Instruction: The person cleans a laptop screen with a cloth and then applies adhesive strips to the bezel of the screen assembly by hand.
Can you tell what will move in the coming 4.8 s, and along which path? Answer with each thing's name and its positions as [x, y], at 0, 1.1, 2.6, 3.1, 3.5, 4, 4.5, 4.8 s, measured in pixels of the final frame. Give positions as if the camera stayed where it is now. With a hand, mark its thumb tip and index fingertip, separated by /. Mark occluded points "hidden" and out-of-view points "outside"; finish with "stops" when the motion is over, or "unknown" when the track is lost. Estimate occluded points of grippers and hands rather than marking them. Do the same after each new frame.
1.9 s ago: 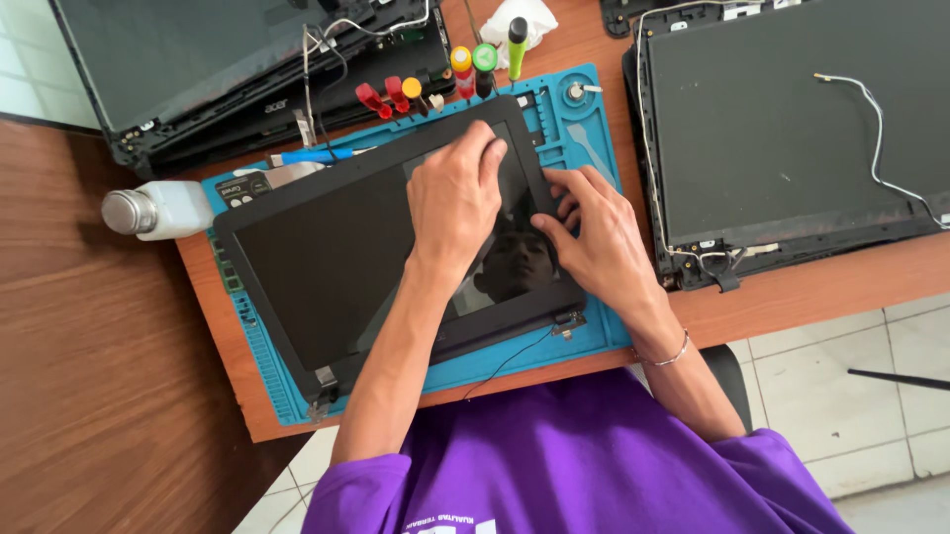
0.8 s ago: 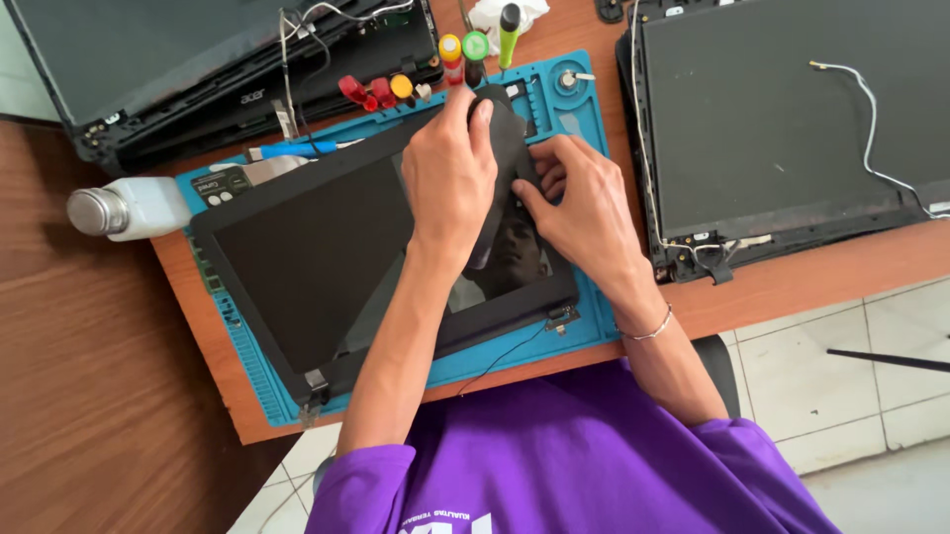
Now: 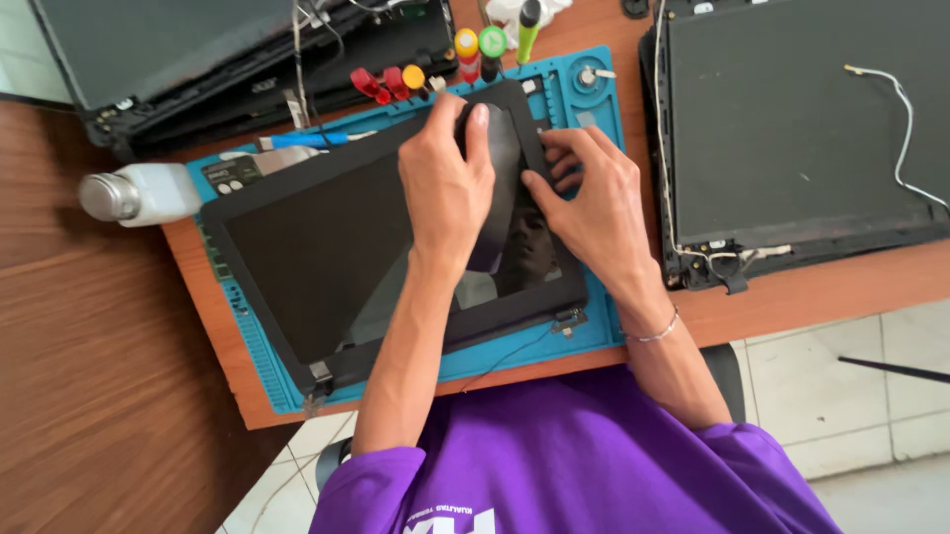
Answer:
thin dark grey cloth-like sheet: [487, 185] [490, 201] [512, 206] [516, 226] [513, 235] [524, 256] [523, 265] [523, 287]
left hand: [482, 102]/[468, 115] [497, 120]/[485, 122] [513, 131]/[498, 128] [520, 151]/[518, 140] [524, 157]/[514, 151] [534, 178]/[520, 181] [533, 191]/[520, 195] [544, 211]/[532, 206]
right hand: [527, 174]/[544, 135] [531, 154]/[542, 131] [560, 151]/[545, 108] [558, 146]/[545, 105] [554, 138]/[546, 107] stops

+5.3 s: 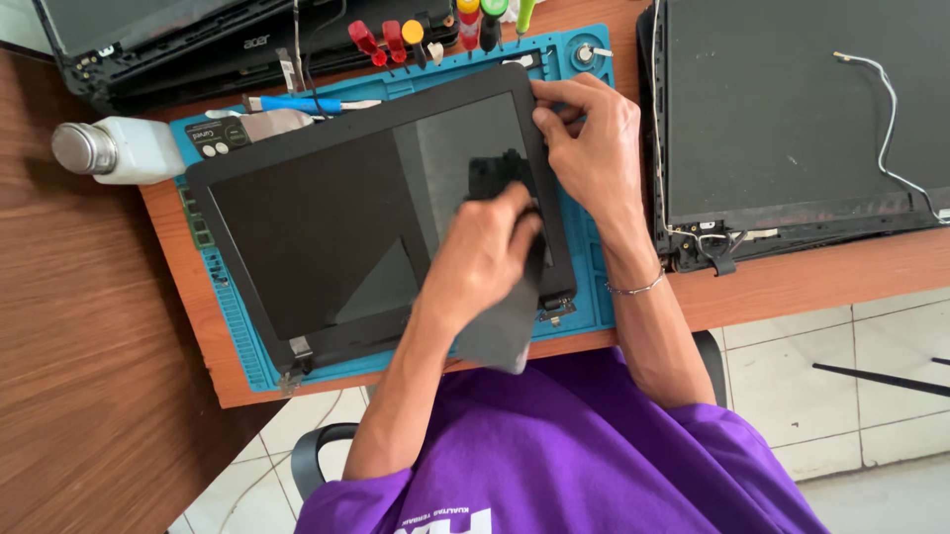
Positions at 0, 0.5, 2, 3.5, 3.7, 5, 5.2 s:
thin dark grey cloth-like sheet: [499, 286] [496, 286] [486, 209] [498, 199] [485, 195] [506, 199] [498, 198]
left hand: [536, 218]/[524, 213] [534, 213]/[519, 214] [512, 125]/[498, 124] [513, 112]/[503, 114] [512, 107]/[500, 109] [492, 120]/[483, 130] [494, 116]/[483, 124]

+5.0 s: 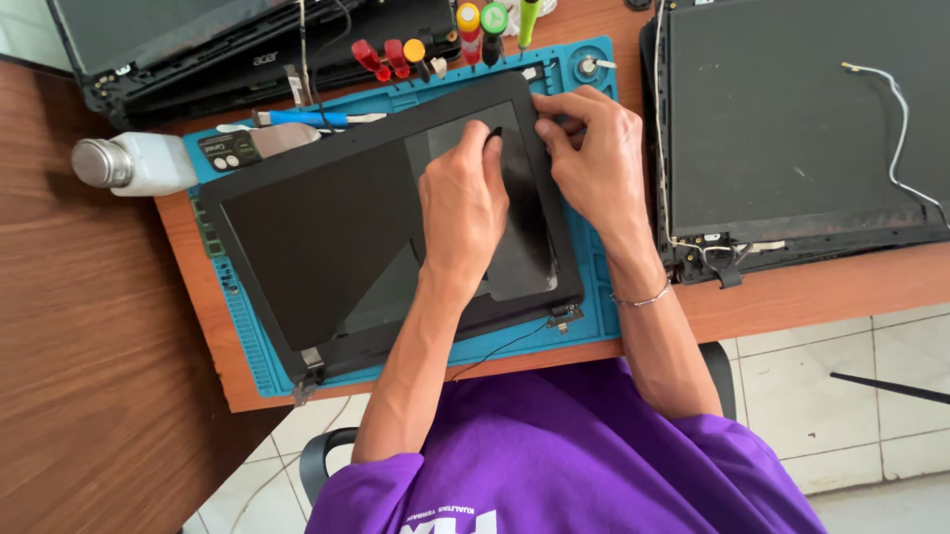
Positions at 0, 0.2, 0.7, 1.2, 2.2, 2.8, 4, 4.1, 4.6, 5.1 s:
thin dark grey cloth-like sheet: [511, 215] [503, 215] [493, 209] [492, 188] [496, 194] [493, 229] [506, 249] [508, 253] [506, 233] [505, 227]
left hand: [496, 140]/[487, 150] [497, 137]/[488, 144] [480, 123]/[474, 134] [477, 104]/[467, 114] [489, 111]/[479, 125] [496, 148]/[488, 155] [518, 175]/[510, 172] [519, 177]/[509, 177] [509, 154]/[501, 161] [507, 146]/[497, 150]
right hand: [540, 128]/[538, 100] [541, 126]/[537, 98] [537, 128]/[533, 101] [536, 130]/[533, 99] [534, 132]/[532, 98] [540, 131]/[532, 100] [538, 132]/[535, 102] [537, 132]/[534, 103] [536, 129]/[532, 104] [546, 168]/[538, 121]

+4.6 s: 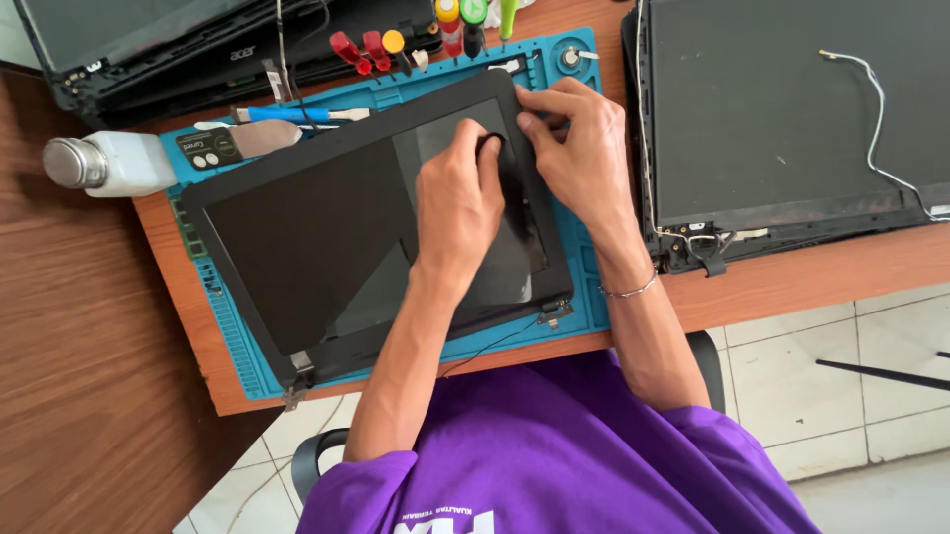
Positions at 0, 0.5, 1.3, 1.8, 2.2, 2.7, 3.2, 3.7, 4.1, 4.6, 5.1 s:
thin dark grey cloth-like sheet: [494, 221] [493, 215] [487, 230] [495, 256] [486, 261] [484, 243] [485, 241] [473, 229] [483, 233] [488, 245] [485, 249]
left hand: [497, 140]/[489, 147] [495, 132]/[485, 135] [502, 152]/[490, 155] [513, 181]/[502, 181] [514, 189]/[504, 189] [514, 169]/[499, 176] [500, 161]/[485, 162] [494, 145]/[488, 148] [492, 152]/[487, 159] [490, 161]/[485, 166] [495, 170]/[489, 175]
right hand: [525, 115]/[521, 89] [534, 155]/[526, 106] [542, 188]/[535, 159] [546, 185]/[536, 154] [550, 184]/[536, 153] [551, 188]/[539, 158] [555, 193]/[540, 163] [552, 190]/[542, 161] [549, 193]/[537, 159] stops

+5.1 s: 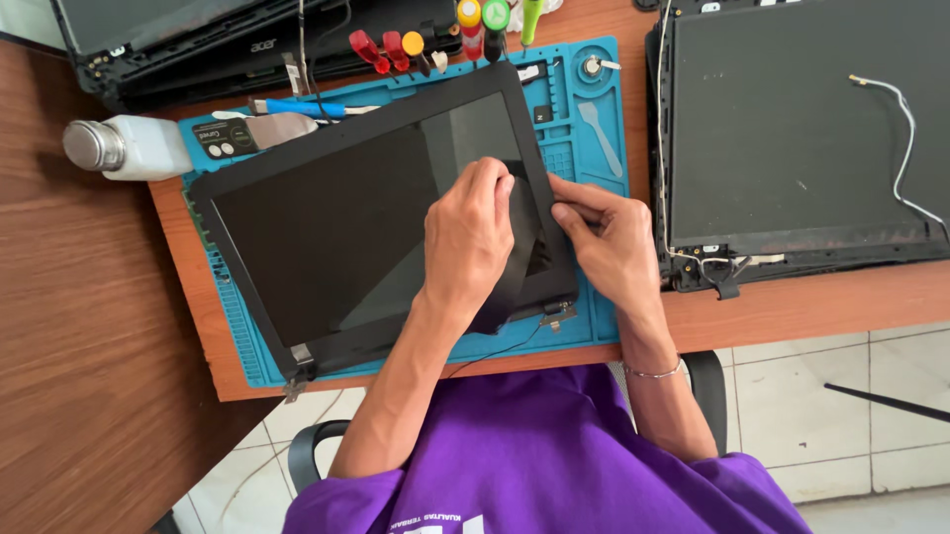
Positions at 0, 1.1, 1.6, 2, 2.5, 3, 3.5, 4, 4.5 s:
thin dark grey cloth-like sheet: [493, 255] [492, 254] [485, 268] [488, 267] [493, 286] [487, 282] [488, 276] [486, 274] [477, 236]
left hand: [507, 176]/[501, 181] [508, 170]/[502, 175] [516, 196]/[510, 196] [506, 186]/[497, 189] [513, 207]/[507, 209] [524, 217]/[517, 212] [526, 199]/[517, 201] [520, 192]/[507, 197] [523, 164]/[510, 164]

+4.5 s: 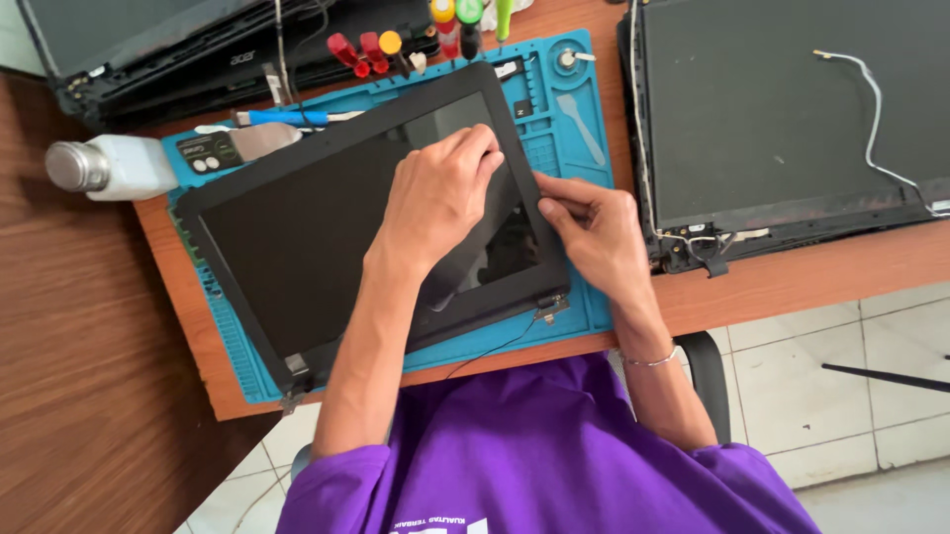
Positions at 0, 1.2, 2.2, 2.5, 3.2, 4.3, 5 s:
laptop screen assembly with black bezel: [373, 221] [367, 224] [365, 234] [369, 243] [360, 251] [371, 251] [373, 248]
thin dark grey cloth-like sheet: [462, 231] [460, 203] [451, 221] [431, 238] [409, 267] [473, 210] [470, 208]
left hand: [502, 156]/[490, 157] [477, 115]/[467, 121] [462, 135]/[451, 139] [423, 155]/[416, 158] [374, 199]/[367, 197] [398, 153]/[398, 171] [393, 153]/[393, 175]
right hand: [542, 201]/[533, 172] [540, 216]/[533, 186] [513, 210]/[534, 183] [500, 177]/[520, 140] [474, 138]/[459, 95] [467, 136]/[449, 110] [454, 138]/[442, 110]

